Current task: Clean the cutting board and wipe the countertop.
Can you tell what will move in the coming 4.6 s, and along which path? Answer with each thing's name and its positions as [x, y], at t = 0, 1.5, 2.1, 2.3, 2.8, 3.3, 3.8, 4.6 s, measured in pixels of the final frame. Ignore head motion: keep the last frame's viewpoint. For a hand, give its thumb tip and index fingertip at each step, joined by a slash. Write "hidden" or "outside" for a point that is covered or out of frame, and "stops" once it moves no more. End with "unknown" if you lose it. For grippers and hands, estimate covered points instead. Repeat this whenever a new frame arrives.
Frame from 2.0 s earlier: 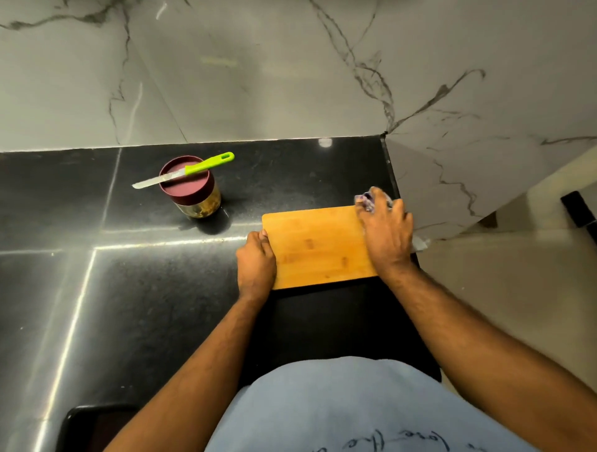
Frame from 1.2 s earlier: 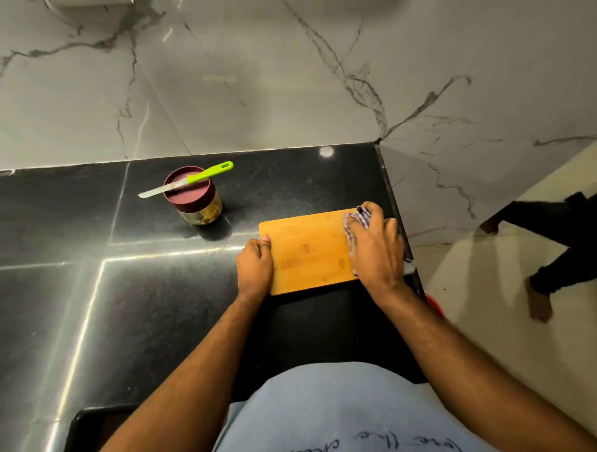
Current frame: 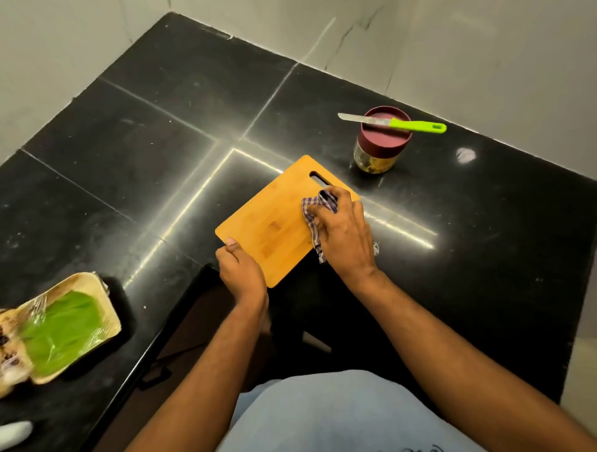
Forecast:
wooden cutting board: [285, 219] [288, 200] [277, 193] stops
purple checkered cloth: [319, 216] [326, 227] [321, 239] [330, 251] [382, 288] [518, 351] outside [437, 260]
left hand: [226, 241]/[240, 255] [297, 246]/[281, 216] [301, 250]/[302, 222] [312, 260]/[318, 235] [362, 292]/[363, 258] [487, 349]/[487, 310] [574, 388]/[585, 353] [397, 257]/[406, 232]
right hand: [317, 219]/[313, 205] [324, 224]/[329, 207] [311, 250]/[319, 226] [322, 261]/[330, 239] [377, 286]/[394, 272] [512, 350]/[530, 338] outside [425, 275]/[444, 247]

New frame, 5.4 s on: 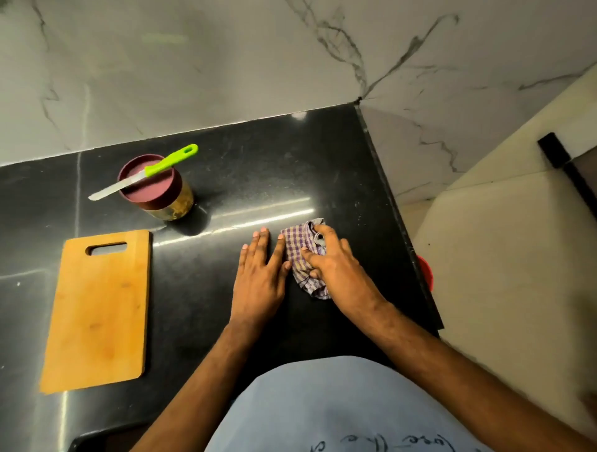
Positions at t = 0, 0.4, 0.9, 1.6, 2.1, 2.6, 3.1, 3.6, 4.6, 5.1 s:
purple checkered cloth: [307, 253] [446, 228] [349, 200] [459, 210] [343, 183] [382, 186] [380, 177] [245, 174] [418, 171] [328, 155]
left hand: [287, 263]/[278, 235] [363, 248]/[356, 219] [332, 237]/[324, 208] [420, 256]/[421, 236] [331, 215]/[320, 189] [365, 200]/[370, 175] [357, 212]/[353, 180] [241, 206]/[221, 180] [410, 227]/[414, 197] [309, 174]/[290, 150]
right hand: [297, 260]/[297, 232] [427, 270]/[428, 245] [337, 223]/[332, 192] [425, 249]/[433, 219] [352, 208]/[340, 178] [385, 201]/[384, 176] [381, 196]/[375, 173] [252, 192]/[235, 165] [415, 195]/[411, 169] [343, 159]/[329, 136]

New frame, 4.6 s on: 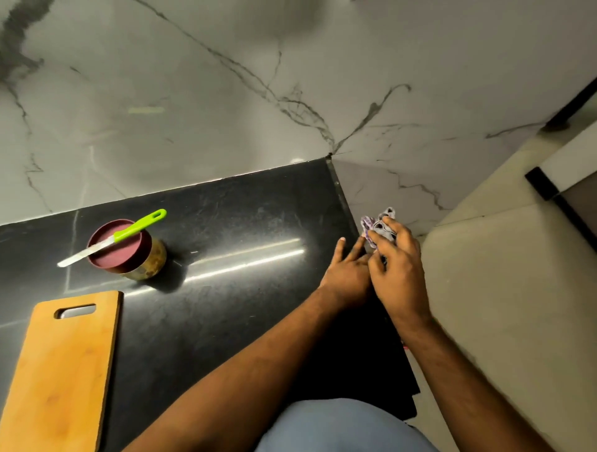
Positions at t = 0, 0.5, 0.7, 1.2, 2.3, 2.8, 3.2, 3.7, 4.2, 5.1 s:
purple checkered cloth: [378, 230] [291, 216] [242, 204] [288, 192] [276, 274] [338, 266] [424, 265] [327, 269] [212, 328] [269, 285]
left hand: [379, 281]/[383, 250] [277, 231]/[258, 209] [241, 224]/[229, 203] [279, 204]/[282, 179] [271, 300]/[264, 268] [328, 288]/[331, 260] [402, 309]/[411, 276] [311, 316]/[304, 280] [208, 360]/[195, 323] [238, 303]/[217, 275]
right hand: [377, 253]/[371, 228] [305, 219]/[290, 199] [258, 209]/[244, 197] [304, 194]/[297, 177] [293, 288]/[278, 261] [362, 281]/[354, 252] [437, 282]/[435, 253] [345, 291]/[337, 259] [227, 333]/[211, 305] [268, 328]/[243, 297]

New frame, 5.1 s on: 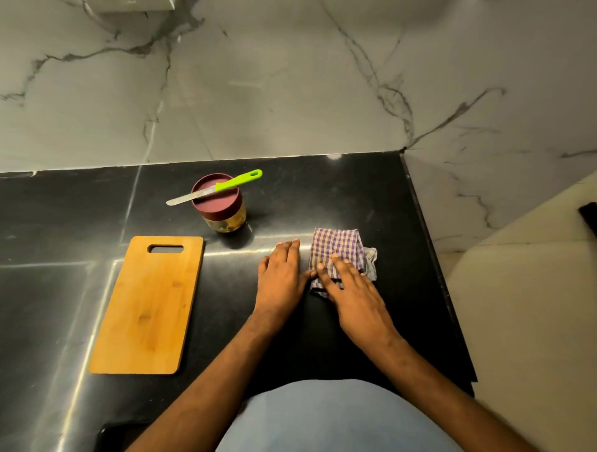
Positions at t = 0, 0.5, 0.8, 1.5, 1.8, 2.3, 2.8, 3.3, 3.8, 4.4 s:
wooden cutting board: [148, 303] [148, 303] [148, 303] [148, 303] [148, 303] [150, 304] [153, 305] [201, 314] [311, 306] [368, 307]
purple checkered cloth: [340, 256] [364, 188] [374, 169] [375, 177] stops
left hand: [313, 266]/[295, 238] [342, 226]/[332, 200] [341, 216]/[329, 190] [302, 262]/[291, 233] [232, 289]/[213, 261] [186, 307]/[118, 282] [194, 310]/[128, 280] [230, 346]/[188, 276] [328, 352]/[315, 261] [376, 356]/[382, 268]
right hand: [338, 294]/[322, 260] [352, 199]/[363, 188] [359, 168]/[370, 166] [309, 262]/[301, 236] [252, 276]/[242, 253] [177, 264]/[178, 245] [178, 264]/[182, 244] [238, 272]/[243, 269] [360, 284]/[360, 266] [412, 295]/[421, 274]

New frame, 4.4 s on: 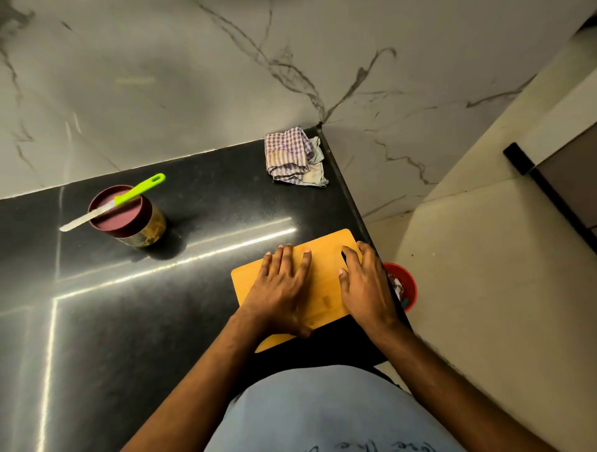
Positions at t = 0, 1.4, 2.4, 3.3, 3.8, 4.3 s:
jar with maroon lid: [128, 216] [130, 214] [277, 208] stops
knife with green handle: [115, 202] [117, 199] [269, 194] [280, 212] [294, 272] [299, 279]
left hand: [316, 334]/[308, 248] [145, 255]/[115, 222] [277, 251]/[253, 212] [226, 231]/[227, 219] [244, 272]/[258, 286] [246, 282]/[262, 301]
right hand: [342, 268]/[348, 245] [158, 238]/[153, 197] [291, 233]/[299, 194] [324, 213]/[329, 184] [331, 271]/[342, 243] [331, 284]/[339, 251]

